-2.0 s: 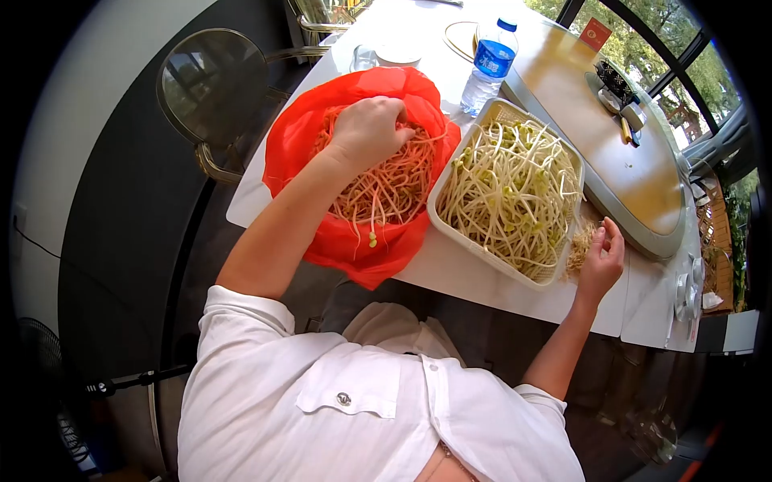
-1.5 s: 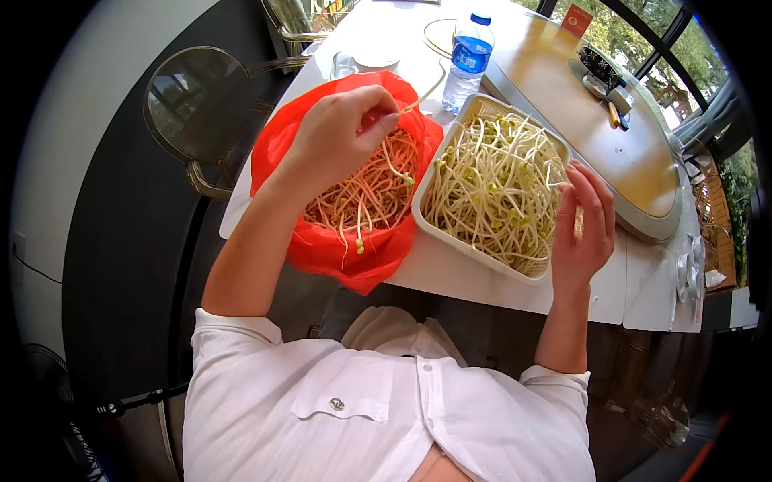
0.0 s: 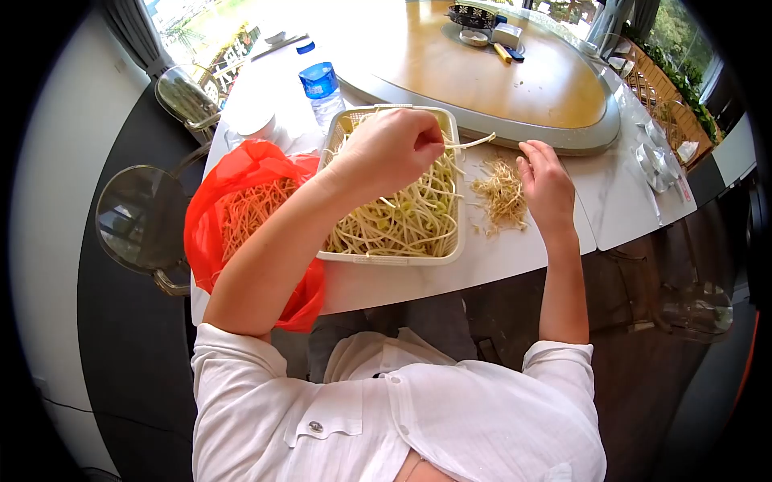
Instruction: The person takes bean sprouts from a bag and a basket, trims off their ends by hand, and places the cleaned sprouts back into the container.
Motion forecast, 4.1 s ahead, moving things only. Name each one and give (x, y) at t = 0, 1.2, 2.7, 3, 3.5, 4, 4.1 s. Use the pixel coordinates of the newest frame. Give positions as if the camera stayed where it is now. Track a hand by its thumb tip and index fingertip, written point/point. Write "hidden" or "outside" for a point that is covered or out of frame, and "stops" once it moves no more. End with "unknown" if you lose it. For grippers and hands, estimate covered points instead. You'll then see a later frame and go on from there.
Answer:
red plastic bag: (251, 231) (251, 231) (251, 231) (251, 231) (251, 231) (277, 242) (280, 239)
large handful of bean sprouts: hidden hidden (245, 221) (242, 220) (235, 209) (230, 223) (229, 212)
left hand: (436, 146)/(430, 145) (560, 198)/(560, 189) (222, 331)/(218, 328) (228, 333)/(225, 329) (181, 245)/(177, 234) (216, 211)/(217, 206) (213, 209)/(216, 205)
right hand: (525, 162)/(529, 137) (538, 215)/(549, 185) (236, 245)/(242, 207) (219, 219)/(226, 206) (209, 194)/(218, 197) (222, 226)/(233, 201) (219, 215)/(232, 185)

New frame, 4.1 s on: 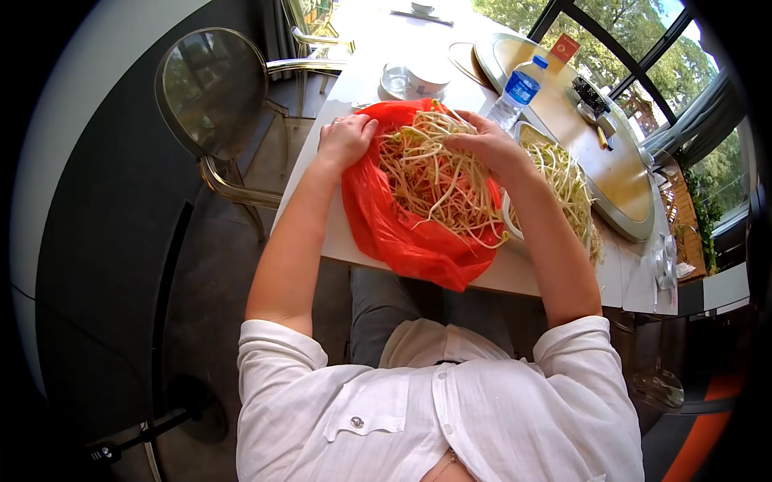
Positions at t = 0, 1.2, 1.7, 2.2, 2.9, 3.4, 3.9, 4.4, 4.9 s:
pair of bean sprouts: hidden (504, 199) (452, 147) (461, 149) (486, 152) (496, 149) (510, 158) hidden hidden
left hand: (375, 123)/(368, 121) (410, 183)/(408, 179) (461, 154)/(471, 156) (462, 152)/(475, 153) (483, 159)/(497, 167) (497, 160)/(494, 161) (504, 162)/(497, 157) (450, 154)/(421, 148) (426, 143)/(403, 144)
right hand: (441, 140)/(444, 118) (520, 207)/(521, 203) (472, 162)/(468, 151) (475, 162)/(479, 153) (521, 139)/(509, 136) (512, 150)/(504, 149) (557, 155)/(546, 143) (602, 237)/(609, 223) (612, 228)/(615, 219)

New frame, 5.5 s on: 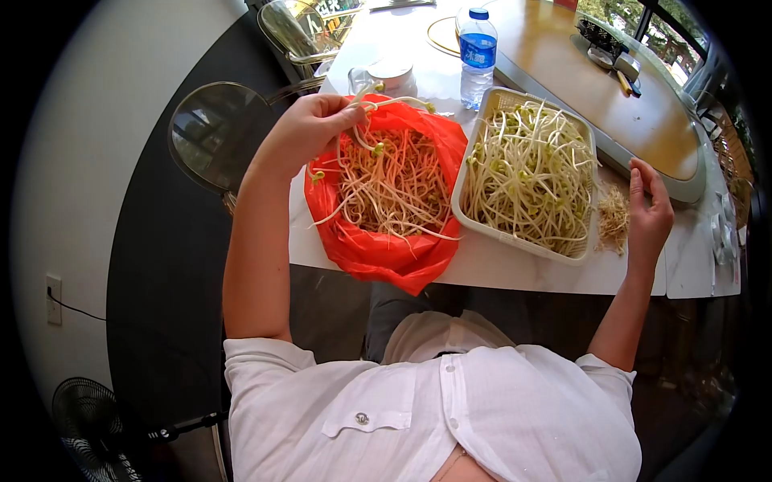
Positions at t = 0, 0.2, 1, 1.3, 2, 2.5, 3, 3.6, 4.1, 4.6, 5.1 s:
small bunch of bean sprouts: (368, 111) (395, 99) (539, 108) (556, 107) hidden hidden hidden hidden hidden hidden hidden
bunch of long bean sprouts: hidden hidden hidden hidden hidden hidden (372, 157) (355, 114) (337, 121) (324, 111) (290, 144)
left hand: (365, 110)/(361, 123) (391, 96)/(399, 115) (538, 109)/(545, 125) (562, 109)/(558, 121) (537, 111)/(535, 104) (362, 170)/(364, 167) (383, 161)/(368, 161) (375, 115)/(373, 113) (352, 115)/(362, 121) (314, 94)/(333, 84) (276, 131)/(291, 115)
right hand: (637, 173)/(636, 163) (588, 172)/(587, 157) (558, 184)/(549, 179) (647, 216)/(643, 207) (625, 218)/(632, 203) (635, 209)/(644, 201) (632, 218)/(637, 209) (630, 214)/(635, 205) (633, 209)/(637, 199) (591, 183)/(594, 162) (394, 204)/(395, 198)

